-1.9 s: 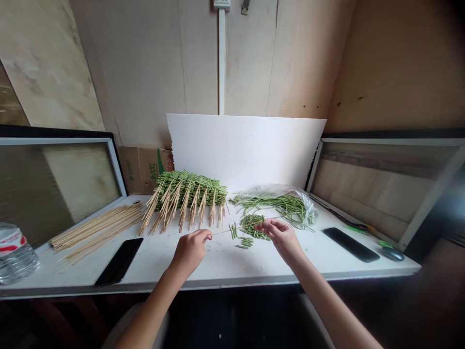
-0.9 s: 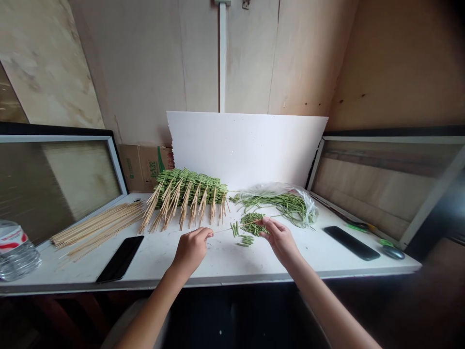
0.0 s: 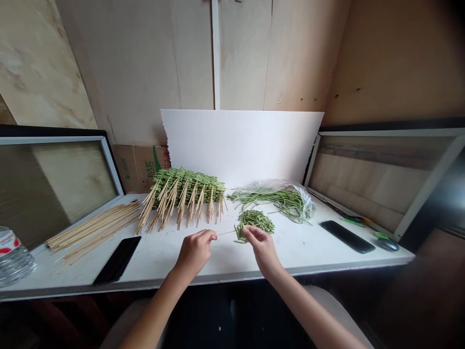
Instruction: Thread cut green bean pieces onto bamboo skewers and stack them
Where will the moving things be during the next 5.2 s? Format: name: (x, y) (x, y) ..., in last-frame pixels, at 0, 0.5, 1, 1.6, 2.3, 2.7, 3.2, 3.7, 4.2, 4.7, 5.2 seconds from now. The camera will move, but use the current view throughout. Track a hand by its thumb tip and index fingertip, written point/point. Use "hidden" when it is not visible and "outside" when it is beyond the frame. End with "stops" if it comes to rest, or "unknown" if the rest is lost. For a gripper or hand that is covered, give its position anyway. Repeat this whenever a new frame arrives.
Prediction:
bamboo skewer with green bean pieces: (232, 232) (225, 224) (227, 226) (221, 220) (225, 225) stops
cut green bean piece: (242, 232) (232, 221) (234, 224) (229, 217) (234, 225) stops
cut green bean piece: hidden hidden (243, 237) (252, 222) (260, 218) (260, 219) (259, 218) (259, 219) (258, 218) (258, 220) (257, 222)
left hand: (208, 238)/(216, 240) (201, 234)/(208, 235) (203, 233)/(209, 235) (198, 228)/(204, 231) (200, 231)/(206, 235) (201, 232)/(207, 235) (200, 232)/(207, 234) (199, 232)/(207, 234) stops
right hand: (244, 230)/(242, 231) (246, 237)/(243, 239) (244, 236)/(242, 237) (255, 224)/(250, 220) (263, 216)/(257, 213) (261, 217)/(257, 215) (261, 218)/(259, 215) (260, 218)/(258, 216) stops

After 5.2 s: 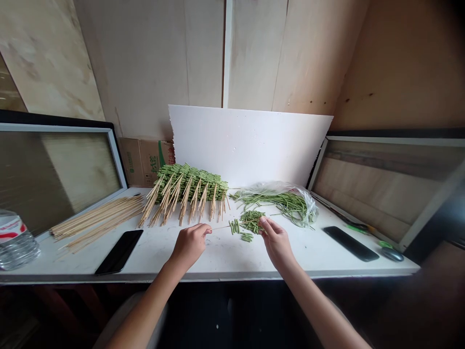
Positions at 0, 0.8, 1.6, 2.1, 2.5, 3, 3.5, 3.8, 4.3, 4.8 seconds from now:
cut green bean piece: (260, 223) (264, 217) (261, 218) (250, 226) (248, 228) (238, 221) (238, 222) (236, 220) (242, 223) (241, 221)
cut green bean piece: hidden hidden hidden hidden hidden hidden (255, 227) (257, 215) (260, 211) (260, 214)
left hand: (200, 233)/(211, 234) (211, 231)/(217, 235) (206, 239)/(215, 241) (209, 236)/(217, 240) (212, 236)/(218, 241) (204, 232)/(209, 235) (206, 229)/(210, 236) (206, 228)/(209, 237) (214, 231)/(214, 238) (213, 230)/(213, 237)
right hand: (261, 219)/(259, 219) (266, 216)/(263, 216) (263, 220)/(261, 218) (251, 227)/(250, 229) (250, 228)/(248, 228) (252, 231)/(246, 231) (249, 226)/(247, 226) (260, 214)/(256, 219) (266, 210)/(258, 210) (265, 210)/(258, 211)

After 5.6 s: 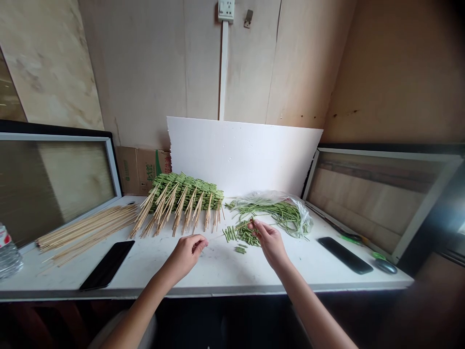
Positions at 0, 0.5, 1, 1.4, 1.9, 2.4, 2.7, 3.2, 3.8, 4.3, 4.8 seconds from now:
cut green bean piece: (252, 224) (254, 220) (253, 222) (253, 222) (255, 221) (252, 225) (241, 231) (229, 228) (229, 226) (234, 232) (233, 234)
left hand: (207, 242)/(206, 249) (207, 242)/(207, 249) (208, 242)/(209, 250) (208, 242)/(210, 247) (201, 246)/(211, 249) (201, 241)/(206, 247) (205, 242)/(210, 248) (197, 237)/(201, 241) stops
right hand: (256, 222)/(250, 224) (257, 222)/(253, 221) (255, 223)/(253, 222) (255, 223)/(253, 222) (257, 221)/(254, 222) (253, 226)/(251, 227) (241, 232)/(241, 234) (241, 242)/(240, 244) (249, 229)/(247, 225) (257, 225)/(255, 221) (255, 224)/(252, 223)

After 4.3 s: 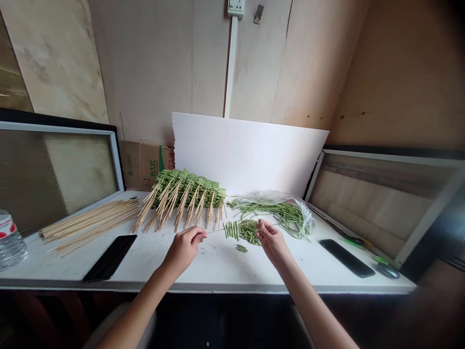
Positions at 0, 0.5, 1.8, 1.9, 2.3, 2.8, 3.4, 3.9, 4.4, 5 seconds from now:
cut green bean piece: (258, 227) (252, 226) (254, 223) (254, 223) (253, 226) (251, 227) (239, 227) (235, 226) (236, 227) hidden
cut green bean piece: hidden hidden hidden hidden hidden hidden hidden (241, 245) (253, 229) (254, 222)
right hand: (260, 224)/(259, 221) (259, 223)/(255, 222) (256, 224)/(253, 219) (256, 224)/(254, 219) (256, 223)/(252, 224) (254, 225)/(250, 226) (247, 228)/(242, 227) (243, 247)/(240, 246) (253, 226)/(252, 228) (259, 222)/(252, 223)

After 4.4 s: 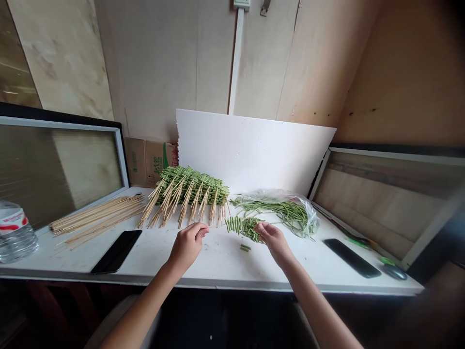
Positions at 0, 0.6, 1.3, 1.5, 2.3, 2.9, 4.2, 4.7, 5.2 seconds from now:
cut green bean piece: (256, 227) (258, 220) (257, 224) (256, 225) (248, 228) (239, 225) hidden hidden hidden
cut green bean piece: (246, 247) (246, 247) (246, 247) (246, 247) (246, 247) (245, 245) (258, 222) stops
right hand: (257, 224)/(255, 226) (263, 219)/(256, 221) (259, 223)/(254, 223) (259, 224)/(253, 223) (252, 226)/(247, 224) (246, 244)/(246, 248) (262, 221)/(258, 220) stops

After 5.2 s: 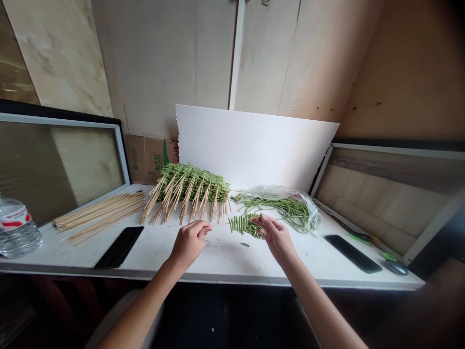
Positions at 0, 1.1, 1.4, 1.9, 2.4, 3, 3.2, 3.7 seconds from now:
cut green bean piece: (245, 244) (245, 244) (246, 240) (263, 216) (262, 217) (260, 221) (257, 222) (255, 224)
right hand: (264, 217)/(259, 217) (244, 239)/(244, 239) (245, 238)/(245, 240) (266, 215)/(261, 215) (265, 215)/(260, 216) (263, 217)/(261, 218) (262, 219)/(258, 219) (260, 219)/(256, 220)

